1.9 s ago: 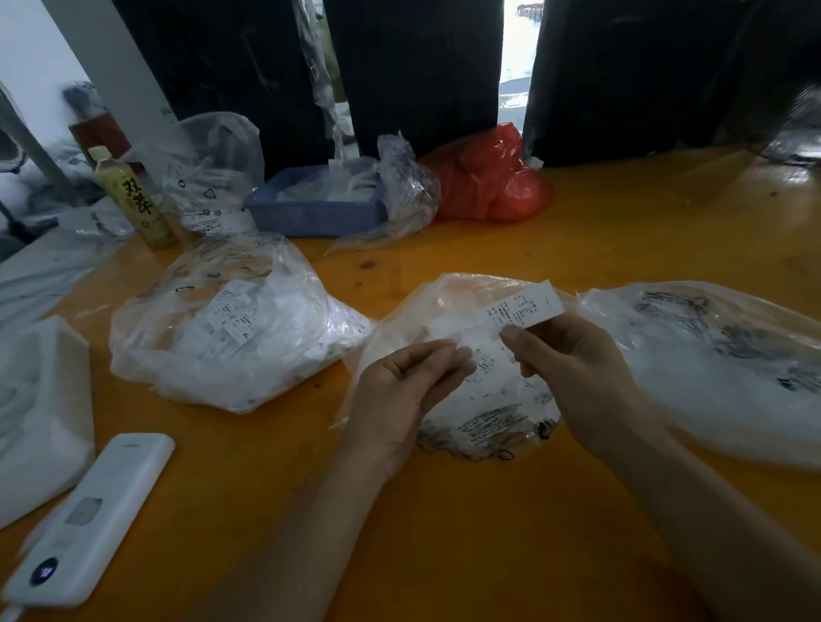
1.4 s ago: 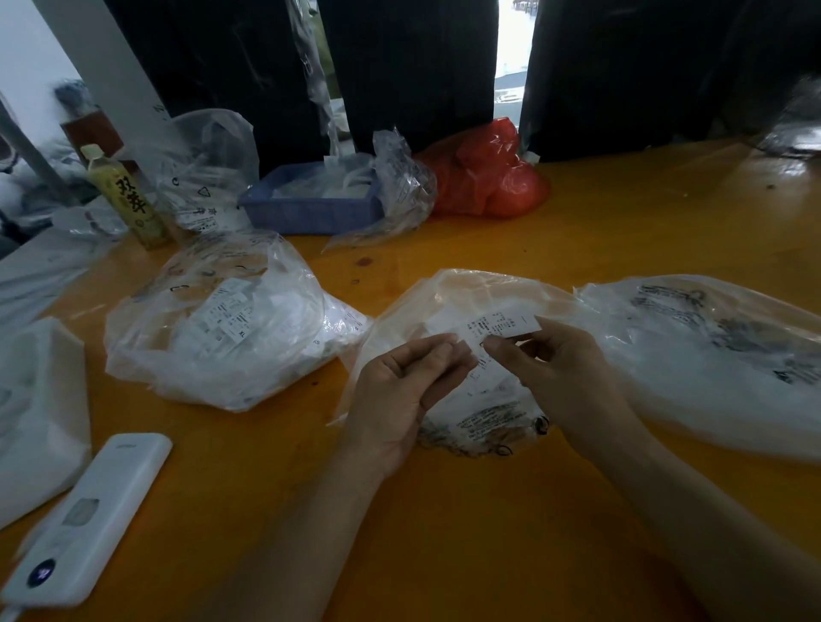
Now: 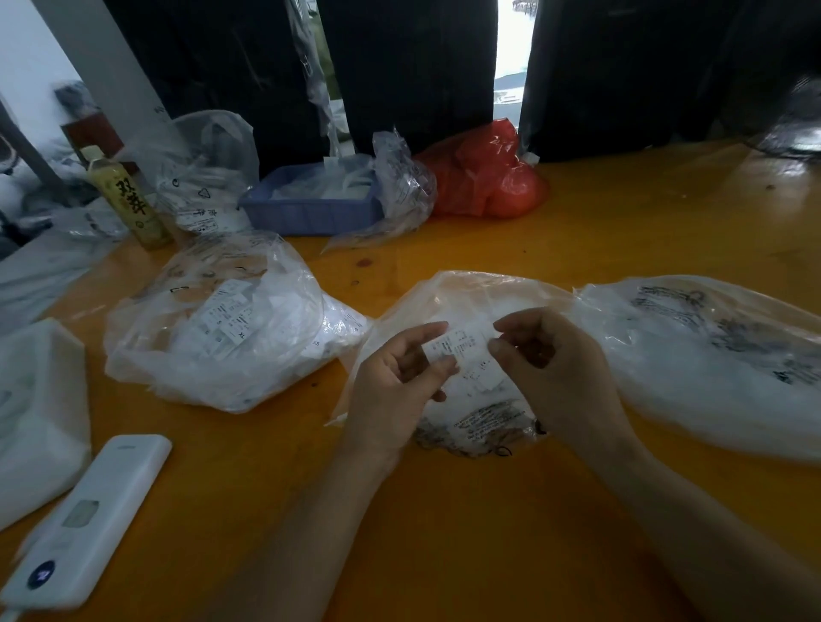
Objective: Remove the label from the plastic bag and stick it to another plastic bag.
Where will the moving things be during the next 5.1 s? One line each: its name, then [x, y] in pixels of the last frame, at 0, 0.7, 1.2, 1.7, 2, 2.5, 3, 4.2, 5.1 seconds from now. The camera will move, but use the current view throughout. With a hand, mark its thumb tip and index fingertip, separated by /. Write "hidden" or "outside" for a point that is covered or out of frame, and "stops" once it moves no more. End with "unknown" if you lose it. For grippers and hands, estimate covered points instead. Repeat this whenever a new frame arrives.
white printed label: hidden hidden hidden hidden hidden hidden hidden [524, 317] [503, 343]
small clear plastic sleeve: hidden hidden hidden [516, 320] [483, 344] [465, 350] [461, 356] [447, 347] [461, 347]
left hand: [450, 354]/[443, 323] [232, 324]/[233, 312] [221, 308]/[217, 289] [483, 355]/[486, 325] [471, 347]/[475, 339] [437, 338]/[449, 341] [468, 345]/[465, 343] [441, 346]/[444, 339] [449, 349]/[452, 343]
right hand: [492, 343]/[497, 325] [666, 338]/[684, 362] [669, 320]/[678, 349] [532, 304]/[525, 322] [498, 329]/[497, 345] [491, 338]/[482, 358] [480, 351]/[481, 362] [518, 322]/[526, 334] [502, 332]/[494, 329]

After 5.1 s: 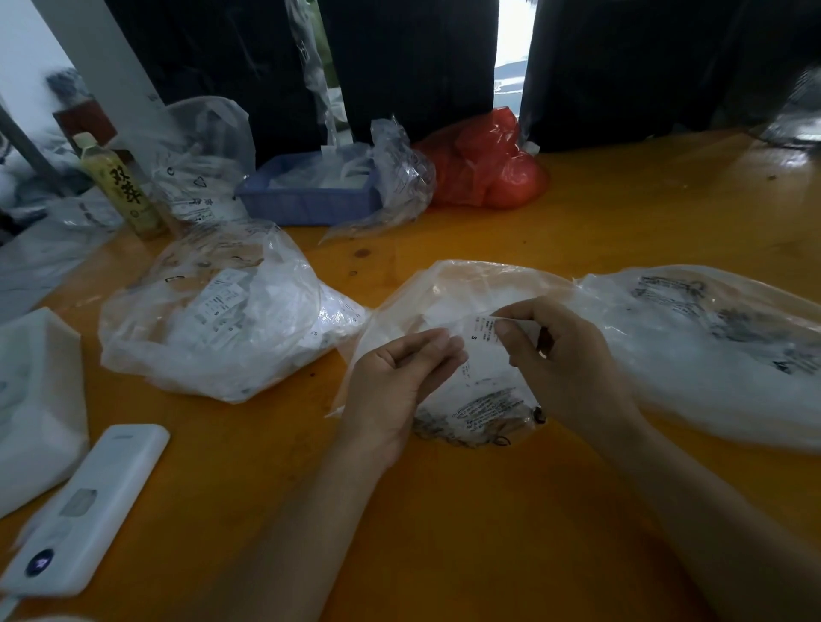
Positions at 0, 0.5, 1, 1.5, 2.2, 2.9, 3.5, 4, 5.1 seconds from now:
white printed label: [502, 332] [496, 336] [495, 338] [501, 331] [499, 336] [494, 344] [498, 338] [495, 341] [454, 359]
small clear plastic sleeve: [459, 336] [459, 339] [458, 339] [462, 337] [459, 339] [460, 346] [463, 341] [461, 342] [453, 357]
right hand: [501, 322]/[493, 318] [497, 328]/[491, 322] [496, 329]/[490, 324] [503, 323]/[496, 317] [502, 326]/[495, 319] [493, 336]/[485, 329] [497, 329]/[493, 322] [494, 332]/[490, 326] [477, 348]/[464, 335]

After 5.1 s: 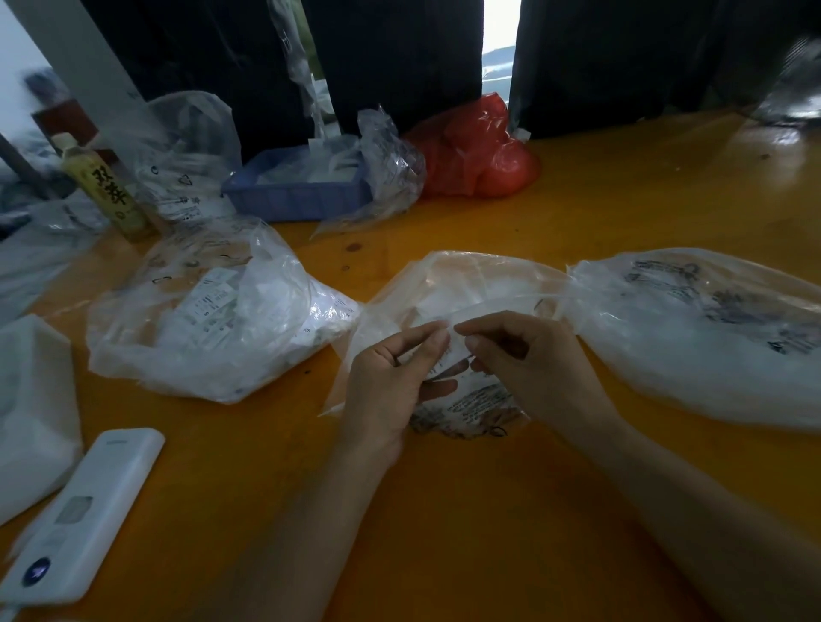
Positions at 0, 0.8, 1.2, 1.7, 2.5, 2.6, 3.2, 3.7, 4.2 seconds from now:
white printed label: [448, 351] [339, 280] [186, 330] [193, 331] [206, 335] stops
small clear plastic sleeve: [448, 349] [339, 280] hidden hidden hidden hidden hidden hidden hidden
small clear plastic sleeve: hidden hidden hidden hidden [497, 311] [475, 329] [451, 325] [417, 323] [431, 330]
left hand: [444, 333]/[447, 321] [334, 291]/[331, 268] [189, 325]/[185, 310] [174, 324]/[173, 292] [445, 320]/[464, 313] [464, 326]/[472, 319] [446, 313]/[453, 313] [418, 317]/[423, 312] [430, 332]/[424, 322]
right hand: [471, 339]/[458, 326] [537, 275]/[537, 272] [662, 315]/[679, 335] [675, 299]/[663, 324] [519, 294]/[505, 305] [491, 315]/[481, 328] [478, 320]/[474, 333] [474, 365]/[475, 326] [493, 324]/[498, 309]

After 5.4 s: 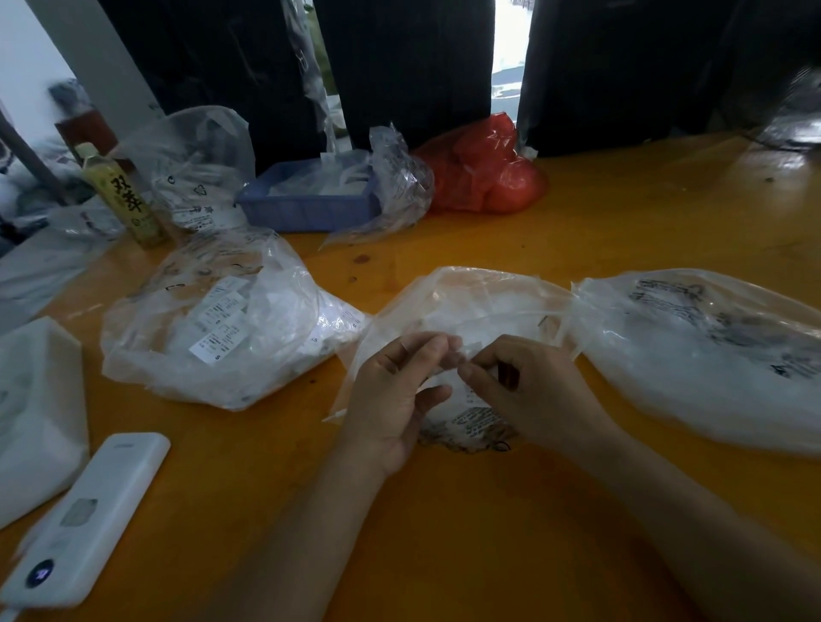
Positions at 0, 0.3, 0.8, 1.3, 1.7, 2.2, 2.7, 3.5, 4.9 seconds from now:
white printed label: [472, 355] [475, 356] [529, 308] [487, 346] [483, 353] [483, 349] [492, 339] [485, 347] [492, 329]
small clear plastic sleeve: [445, 348] [444, 338] [463, 354] [467, 355] [465, 361] [465, 359] [471, 356] [471, 356] [472, 342]
left hand: [443, 340]/[450, 338] [438, 341]/[450, 328] [470, 357]/[466, 341] [479, 373]/[476, 350] [469, 366]/[461, 346] [464, 358]/[461, 351] [469, 363]/[468, 349] stops
right hand: [461, 364]/[468, 379] [468, 362]/[474, 377] [522, 308]/[525, 278] [489, 342]/[481, 330] [497, 343]/[475, 332] [497, 342]/[489, 324] [502, 333]/[499, 319] [500, 336]/[497, 329] [518, 317]/[513, 307]

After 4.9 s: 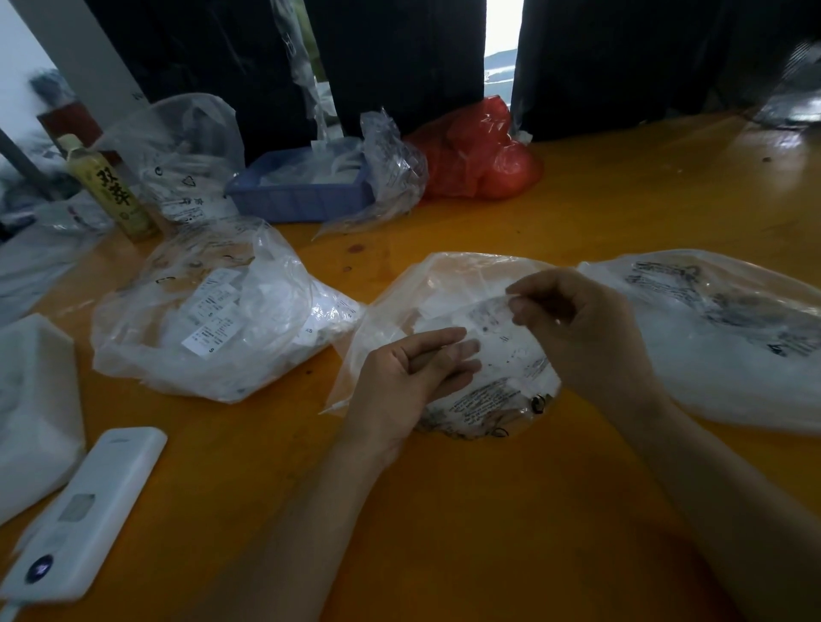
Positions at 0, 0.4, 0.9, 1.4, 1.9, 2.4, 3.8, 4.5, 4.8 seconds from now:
white printed label: [488, 314] [480, 318] [475, 342] [457, 357] [314, 286] [217, 310] [204, 335] stops
small clear plastic sleeve: [468, 328] [467, 329] [467, 346] [457, 357] [314, 286] hidden hidden hidden hidden
small clear plastic sleeve: hidden hidden hidden hidden hidden hidden [469, 326] [464, 336] [459, 341]
left hand: [459, 347]/[464, 330] [469, 345]/[468, 327] [456, 350]/[461, 325] [455, 345]/[461, 323] [317, 287]/[312, 263] [215, 323]/[224, 300] [445, 315]/[463, 319] [464, 334]/[458, 338] [461, 338]/[456, 332]
right hand: [514, 302]/[508, 292] [506, 306]/[503, 296] [497, 325]/[482, 316] [476, 348]/[470, 335] [581, 266]/[587, 288] [636, 334]/[652, 339] [486, 318]/[487, 360] [481, 326]/[480, 341] [469, 337]/[475, 352]

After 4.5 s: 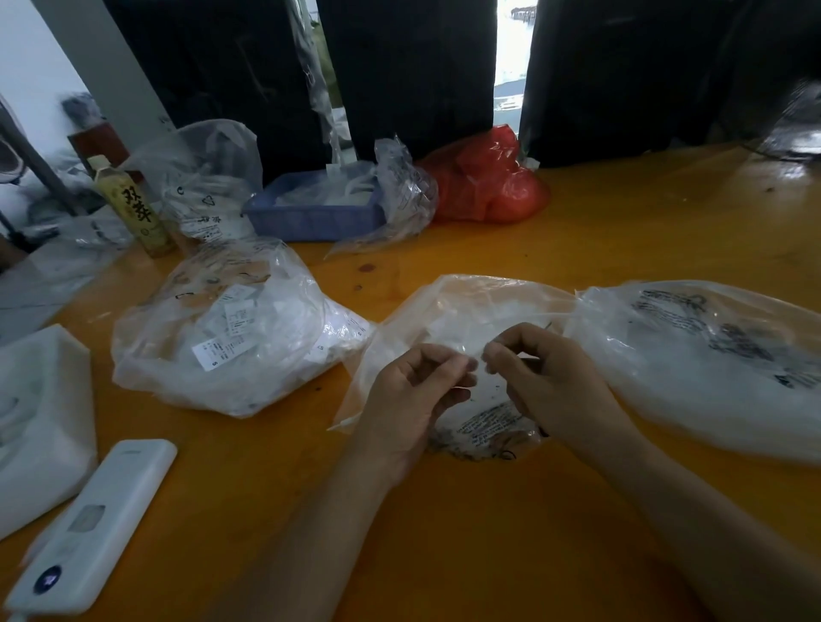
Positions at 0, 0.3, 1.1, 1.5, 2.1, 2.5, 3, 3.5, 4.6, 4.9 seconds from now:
white printed label: hidden hidden hidden [488, 356] [505, 335] [521, 323] [498, 338] [500, 333] [489, 349] [488, 354]
small clear plastic sleeve: [473, 358] [468, 362] [436, 350] [450, 350] [449, 350] [466, 352] [473, 354] [478, 352] [471, 359] [471, 361]
left hand: [474, 356]/[467, 359] [470, 360]/[465, 354] [446, 348]/[434, 338] [445, 350]/[452, 342] [443, 349]/[444, 346] [467, 360]/[463, 345] [476, 366]/[473, 350] [474, 362]/[475, 354] [466, 358]/[473, 353] [459, 355]/[466, 350]
right hand: [490, 348]/[489, 363] [478, 359]/[484, 374] [473, 370]/[488, 331] [498, 349]/[503, 354] [510, 334]/[525, 307] [516, 330]/[521, 321] [505, 336]/[501, 327] [511, 328]/[510, 321] [498, 346]/[495, 337] [497, 346]/[489, 340]

